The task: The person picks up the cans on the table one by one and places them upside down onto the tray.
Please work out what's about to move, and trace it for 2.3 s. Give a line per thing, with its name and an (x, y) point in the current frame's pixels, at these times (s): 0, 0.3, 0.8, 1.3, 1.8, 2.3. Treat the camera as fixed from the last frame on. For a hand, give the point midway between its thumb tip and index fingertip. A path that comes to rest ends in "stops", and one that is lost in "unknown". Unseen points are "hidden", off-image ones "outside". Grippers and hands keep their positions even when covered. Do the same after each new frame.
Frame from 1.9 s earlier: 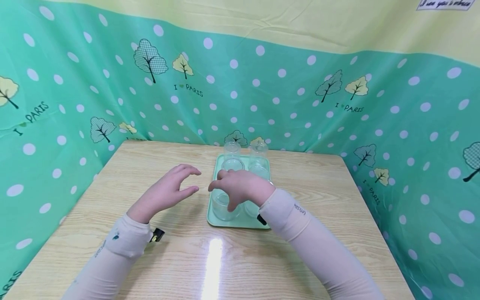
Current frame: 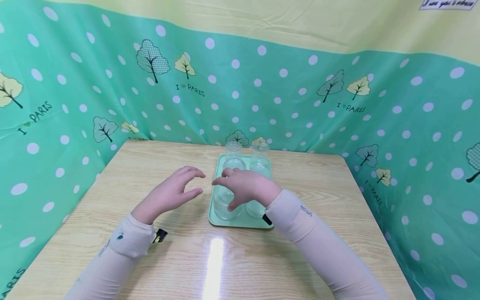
left hand: (200, 185) (201, 186) (207, 188) (209, 188) (211, 190) (210, 193)
right hand: (217, 199) (218, 197) (220, 197) (224, 197) (229, 195) (235, 195)

